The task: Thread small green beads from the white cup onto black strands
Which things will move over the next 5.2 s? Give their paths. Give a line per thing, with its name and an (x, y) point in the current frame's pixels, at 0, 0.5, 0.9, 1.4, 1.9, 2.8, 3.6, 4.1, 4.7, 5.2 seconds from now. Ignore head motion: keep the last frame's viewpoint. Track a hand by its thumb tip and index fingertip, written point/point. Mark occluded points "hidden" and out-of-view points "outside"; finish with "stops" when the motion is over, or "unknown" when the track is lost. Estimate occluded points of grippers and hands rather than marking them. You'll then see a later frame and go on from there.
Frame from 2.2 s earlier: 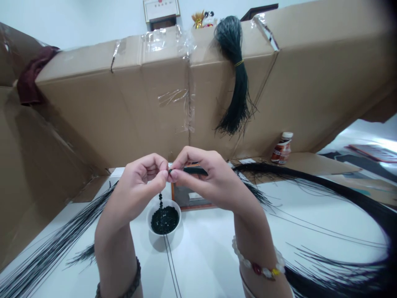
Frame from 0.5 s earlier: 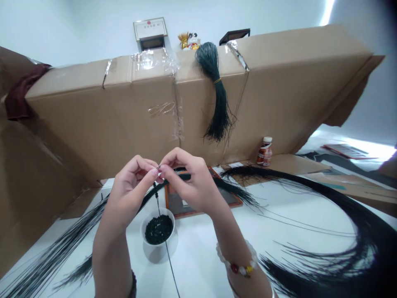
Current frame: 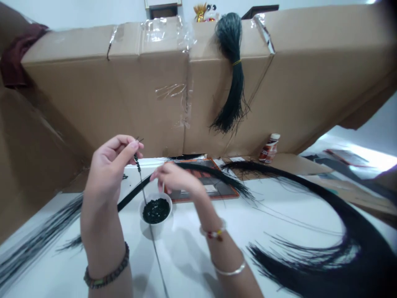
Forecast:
black strands with green beads: (139, 169) (136, 167) (134, 171) (141, 192) (148, 159) (148, 160) (152, 181) (156, 170) (168, 170) (157, 171)
small green bead: hidden hidden hidden (171, 141) (168, 142) (166, 142) (165, 142) (166, 140) (164, 142) (162, 146)
left hand: (142, 140)/(141, 145) (140, 140)/(137, 148) (141, 142)/(139, 150) (148, 147)/(147, 156) (156, 148)/(155, 153) (155, 149)/(157, 151) (159, 147)/(161, 152) (162, 142)/(161, 147) (159, 144)/(159, 150) (160, 140)/(160, 143)
right hand: (157, 175)/(153, 180) (151, 205)/(154, 200) (154, 200)/(157, 200) (169, 139)/(158, 143) (166, 140)/(152, 146) (166, 140)/(151, 145) (163, 141)/(153, 141) (165, 138)/(166, 142) (164, 140)/(163, 144) (164, 143)/(163, 147)

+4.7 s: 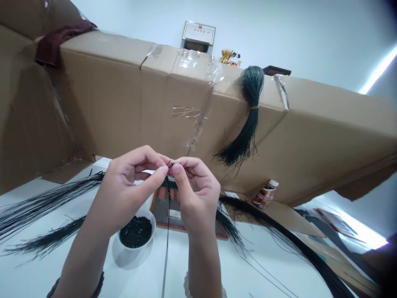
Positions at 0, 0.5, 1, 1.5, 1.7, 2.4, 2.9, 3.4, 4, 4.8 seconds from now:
black strands with green beads: (169, 197) (158, 195) (171, 194) (175, 196) (171, 195) (165, 204) (161, 204) (156, 208) (152, 208) (150, 216)
small green bead: (173, 164) (170, 168) (180, 165) (186, 164) (185, 165) (173, 169) (170, 171) (166, 174) stops
left hand: (167, 165)/(166, 172) (170, 162)/(168, 165) (179, 165)/(177, 167) (182, 166)/(179, 170) (178, 166)/(175, 171) (166, 170)/(166, 178) (163, 171)/(162, 178) (157, 176)/(158, 181) (157, 176)/(155, 182) (159, 177)/(158, 185)
right hand: (174, 163)/(172, 166) (173, 166)/(171, 170) (181, 164)/(179, 169) (186, 163)/(186, 165) (186, 163)/(185, 166) (176, 167)/(174, 170) (172, 168)/(170, 171) (170, 172)/(166, 178) (168, 173)/(166, 179) (168, 173)/(169, 177)

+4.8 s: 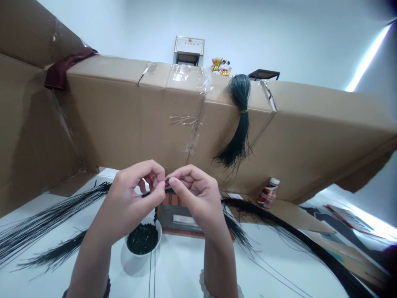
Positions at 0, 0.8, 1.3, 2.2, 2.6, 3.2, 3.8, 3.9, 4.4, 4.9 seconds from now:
black strands with green beads: (155, 217) (155, 214) (153, 216) (156, 200) (157, 200) (158, 201) (161, 211) (160, 212) (163, 209) (164, 202)
left hand: (161, 181)/(161, 189) (162, 180)/(164, 186) (161, 181)/(162, 186) (168, 172)/(167, 179) (166, 173)/(168, 180) (166, 173)/(166, 180) (172, 182)/(171, 187) (172, 183)/(170, 189) (169, 185)/(166, 189) (170, 172)/(167, 178)
right hand: (168, 177)/(170, 180) (171, 177)/(170, 179) (168, 179)/(167, 180) (175, 173)/(174, 176) (175, 173)/(172, 177) (172, 174)/(169, 178) (176, 179)/(176, 187) (174, 182)/(176, 188) (178, 177)/(177, 184) (171, 170)/(173, 175)

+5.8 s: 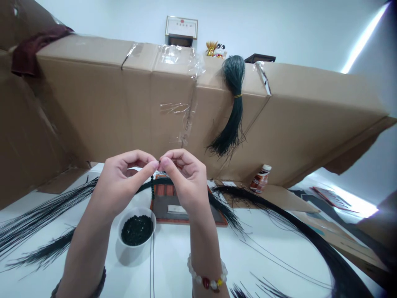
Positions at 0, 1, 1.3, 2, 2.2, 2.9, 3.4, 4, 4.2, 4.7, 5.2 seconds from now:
black strands with green beads: (153, 190) (133, 173) (129, 173) (119, 171) (115, 173) (115, 177) (119, 178) (122, 177) (136, 169) (132, 175) (134, 176)
left hand: (161, 163)/(158, 167) (127, 134)/(125, 141) (121, 134)/(119, 140) (112, 133)/(112, 141) (108, 133)/(108, 139) (108, 134)/(110, 140) (110, 134)/(111, 142) (109, 134)/(112, 144) (104, 130)/(124, 138) (126, 140)/(126, 143) (120, 143)/(118, 147)
right hand: (161, 157)/(162, 162) (135, 169)/(135, 186) (128, 182)/(153, 197) (128, 202)/(136, 218) (121, 201)/(132, 217) (121, 192)/(139, 210) (125, 194)/(143, 212) (126, 194)/(129, 216) (134, 185)/(133, 208) (135, 192)/(139, 213) (142, 195)/(153, 212)

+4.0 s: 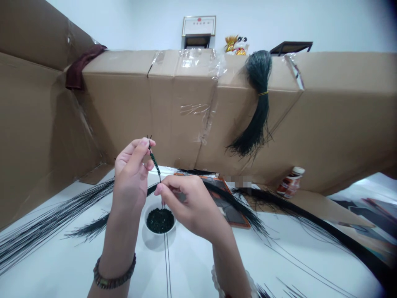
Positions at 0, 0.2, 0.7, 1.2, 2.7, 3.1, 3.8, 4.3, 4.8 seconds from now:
black strands with green beads: (158, 171) (169, 165) (166, 170) (167, 170) (178, 171) (156, 166) (157, 167) (155, 167) (176, 160)
left hand: (151, 135)/(151, 143) (148, 132)/(160, 139) (162, 140)/(160, 143) (157, 143)/(154, 146) (173, 145)/(169, 149) (149, 138)/(145, 141) (149, 137)/(145, 141) (143, 136)/(140, 139) (172, 157)/(168, 161)
right hand: (160, 185)/(163, 203) (167, 178)/(166, 197) (168, 184)/(171, 202) (172, 187)/(183, 202) (185, 157)/(173, 165) (157, 173)/(158, 176) (159, 170)/(166, 176) (158, 172)/(167, 178) (179, 165)/(185, 174)

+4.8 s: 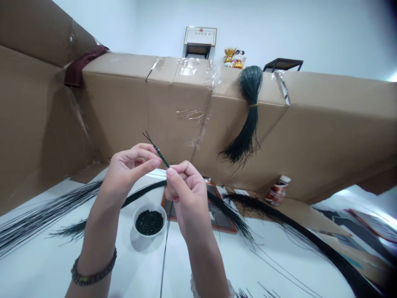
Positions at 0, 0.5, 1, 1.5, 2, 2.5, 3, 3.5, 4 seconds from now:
black strands with green beads: (166, 162) (163, 165) (163, 166) (164, 165) (162, 165) (161, 166) (165, 166) (169, 165) (187, 161)
left hand: (163, 159)/(159, 163) (160, 159)/(160, 160) (164, 161)/(166, 158) (166, 162)/(168, 159) (163, 164)/(165, 159) (153, 161)/(154, 156) (156, 162)/(159, 159) (159, 161)/(162, 158) (143, 156)/(143, 155)
right hand: (168, 167)/(173, 176) (165, 167)/(170, 177) (166, 168)/(171, 176) (167, 165)/(165, 170) (165, 165)/(164, 171) (164, 165)/(163, 171) (168, 165)/(167, 171) (173, 164)/(171, 170) (190, 160)/(188, 167)

